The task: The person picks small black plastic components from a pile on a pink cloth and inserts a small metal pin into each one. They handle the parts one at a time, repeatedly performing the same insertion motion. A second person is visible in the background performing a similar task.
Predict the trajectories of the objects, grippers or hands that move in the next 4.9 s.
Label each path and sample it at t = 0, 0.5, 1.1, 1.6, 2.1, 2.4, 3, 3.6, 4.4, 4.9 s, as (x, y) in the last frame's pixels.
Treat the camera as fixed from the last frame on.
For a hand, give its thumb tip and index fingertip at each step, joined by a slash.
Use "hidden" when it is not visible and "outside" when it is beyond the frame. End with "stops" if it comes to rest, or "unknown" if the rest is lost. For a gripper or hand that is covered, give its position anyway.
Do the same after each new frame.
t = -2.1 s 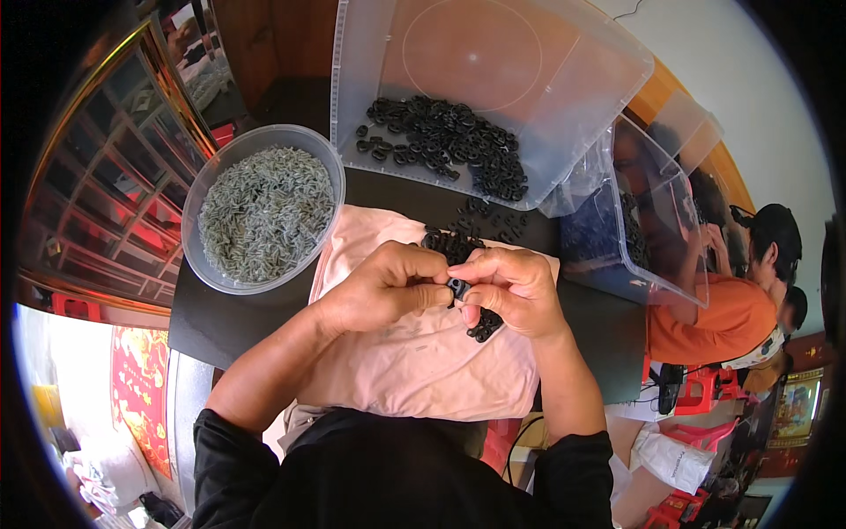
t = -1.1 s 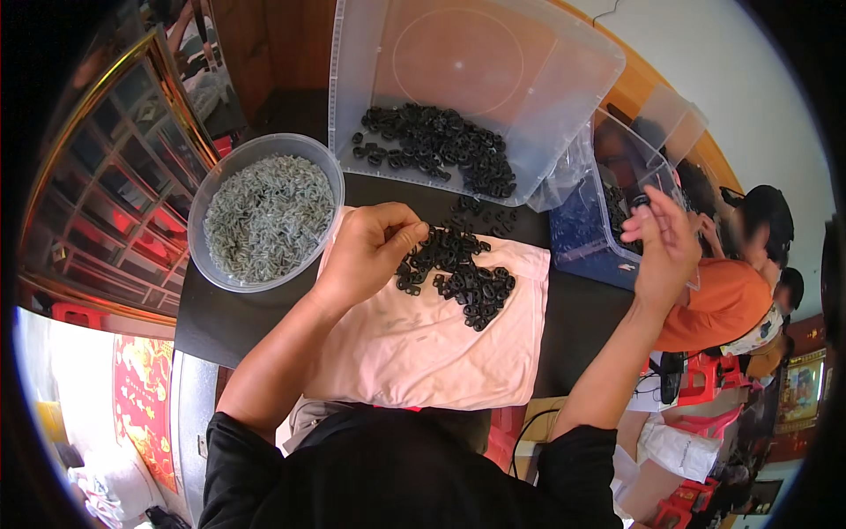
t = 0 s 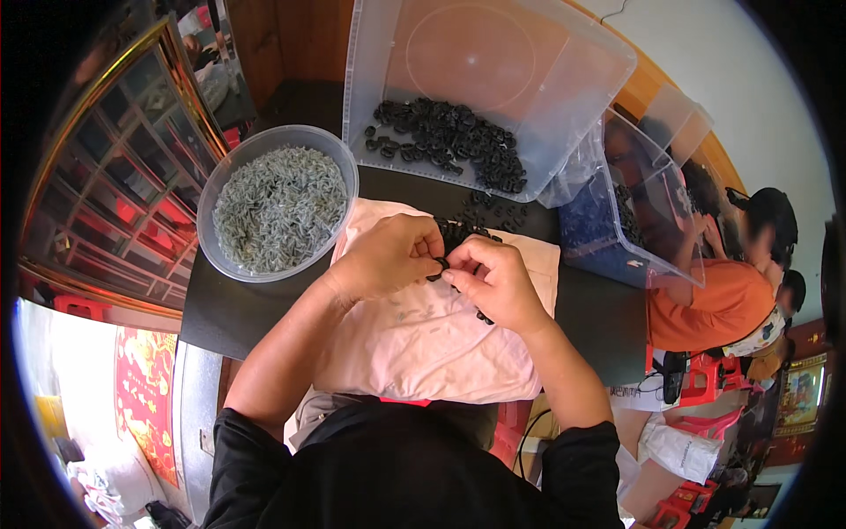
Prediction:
black oval plastic housing: (440, 264) (449, 268) (419, 281) (414, 280) (414, 280) (414, 280) hidden hidden hidden hidden
left hand: (437, 268)/(434, 260) (439, 265)/(438, 265) (382, 309)/(383, 299) (383, 306)/(389, 294) (385, 299)/(384, 293) (400, 285)/(394, 284) (418, 289)/(418, 279) (428, 290)/(424, 283) (428, 291)/(424, 284) (430, 289)/(423, 291)
right hand: (451, 276)/(454, 266) (459, 268)/(459, 267) (435, 283)/(432, 277) (439, 275)/(432, 268) (443, 279)/(444, 271) (440, 281)/(444, 279) (452, 275)/(455, 277) (442, 284)/(445, 284) (441, 288)/(441, 283) (449, 281)/(453, 280)

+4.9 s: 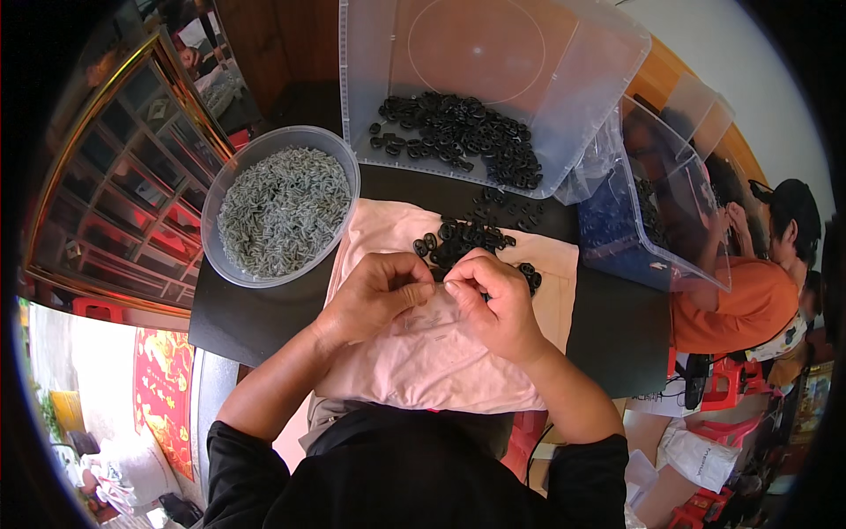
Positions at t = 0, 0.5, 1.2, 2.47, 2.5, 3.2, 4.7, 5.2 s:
black oval plastic housing: hidden hidden hidden hidden hidden (416, 282) (441, 283) (444, 290)
small black plastic insert: hidden hidden (458, 291) (447, 289) (448, 289) (469, 258) (469, 283) (464, 289)
left hand: (434, 294)/(428, 296) (435, 296)/(431, 290) (434, 293)/(433, 295) (440, 299)/(440, 296) (439, 297)/(440, 295) (409, 289)/(402, 273) (434, 287)/(438, 281) (435, 292)/(439, 288)
right hand: (454, 286)/(458, 285) (452, 288)/(450, 290) (462, 286)/(463, 283) (455, 292)/(454, 291) (455, 292)/(454, 290) (477, 262)/(478, 258) (476, 287)/(478, 278) (471, 294)/(472, 282)

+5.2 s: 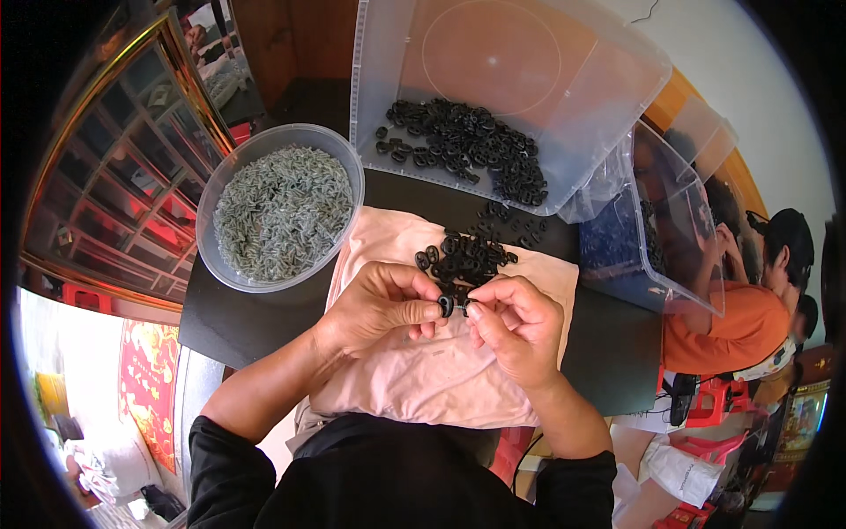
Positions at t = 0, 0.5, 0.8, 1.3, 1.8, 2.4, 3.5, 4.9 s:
black oval plastic housing: (446, 305) (446, 305) (450, 305) (451, 315) (442, 329) (434, 334) hidden hidden
small black plastic insert: (467, 307) (463, 308) (459, 305) (461, 316) (450, 330) (439, 334) hidden hidden
left hand: (437, 307)/(440, 303) (438, 309)/(439, 307) (444, 312)/(442, 309) (444, 315)/(442, 319) (440, 328)/(435, 334) (433, 336)/(432, 332) (410, 274)/(411, 270) (441, 305)/(446, 303)
right hand: (473, 312)/(475, 299) (469, 313)/(472, 304) (466, 313)/(465, 300) (466, 318)/(449, 301) (454, 333)/(443, 316) (443, 334)/(438, 323) (455, 294)/(462, 285) (462, 311)/(459, 304)

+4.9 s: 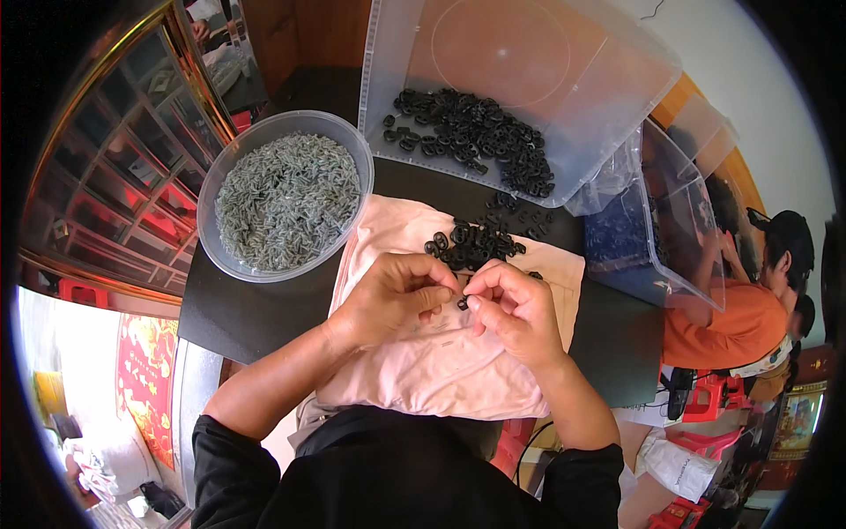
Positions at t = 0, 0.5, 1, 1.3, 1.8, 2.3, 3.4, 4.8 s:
small black plastic insert: (464, 303) (458, 292) (463, 293) (460, 294) (458, 294) (476, 275) (483, 270) (482, 282)
left hand: (451, 295)/(455, 293) (452, 297)/(451, 298) (452, 287)/(456, 291) (451, 286)/(455, 291) (453, 290)/(454, 294) (435, 255)/(445, 256) (442, 290)/(442, 275) (438, 277)/(448, 269)
right hand: (472, 301)/(469, 294) (461, 299)/(466, 294) (468, 294)/(469, 290) (468, 297)/(467, 291) (464, 301)/(467, 294) (482, 280)/(482, 274) (490, 271)/(492, 268) (484, 290)/(487, 282)

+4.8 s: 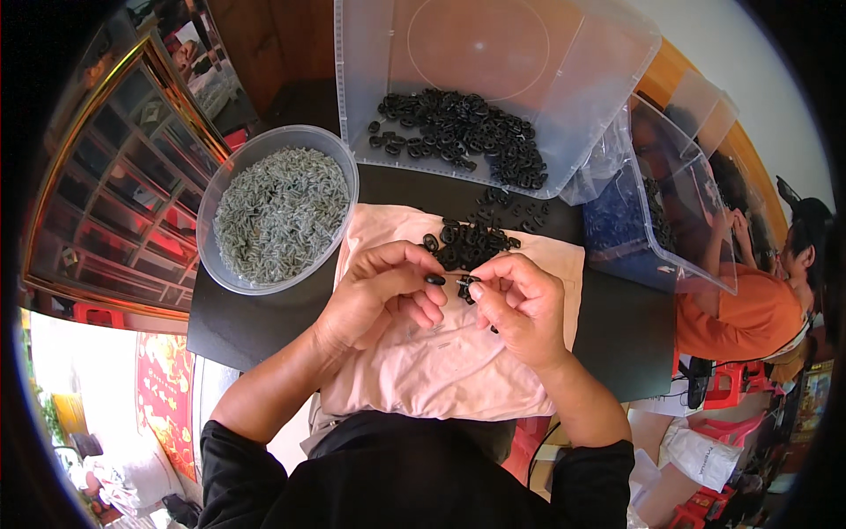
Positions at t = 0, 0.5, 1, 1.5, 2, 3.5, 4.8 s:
small black plastic insert: (472, 280) (465, 290) (468, 291) (467, 289) (462, 287) (456, 315) hidden
black oval plastic housing: (435, 279) (447, 289) (447, 287) (448, 288) (452, 286) (448, 315) hidden
left hand: (427, 278)/(436, 269) (436, 289)/(438, 274) (440, 291)/(446, 275) (441, 293)/(447, 274) (441, 294)/(448, 279) (440, 313)/(447, 307) (410, 267)/(421, 256)
right hand: (475, 288)/(477, 280) (469, 295)/(470, 287) (474, 295)/(474, 285) (473, 295)/(472, 286) (468, 295)/(467, 286) (459, 325)/(443, 296) (633, 226)/(636, 208)

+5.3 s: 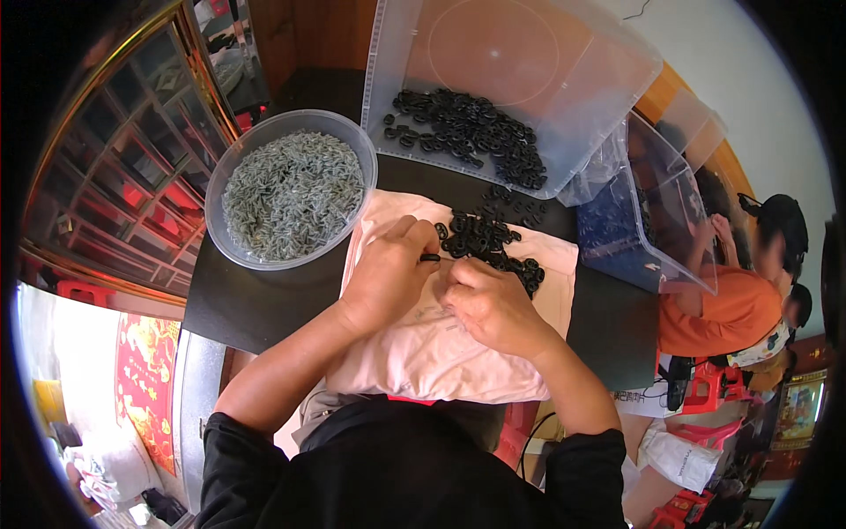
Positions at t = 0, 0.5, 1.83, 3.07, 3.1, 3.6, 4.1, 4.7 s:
black oval plastic housing: (430, 258) (449, 270) hidden (432, 263) (432, 263) hidden hidden hidden
left hand: (424, 261)/(430, 247) (439, 266)/(449, 257) (454, 289)/(450, 287) (425, 304)/(422, 299) (425, 302)/(423, 297) (446, 285)/(448, 280) stops
right hand: (460, 303)/(454, 299) (460, 284)/(465, 276) (472, 279)/(466, 271) (483, 275)/(491, 281) (482, 277)/(490, 283) (469, 290)/(478, 293) stops

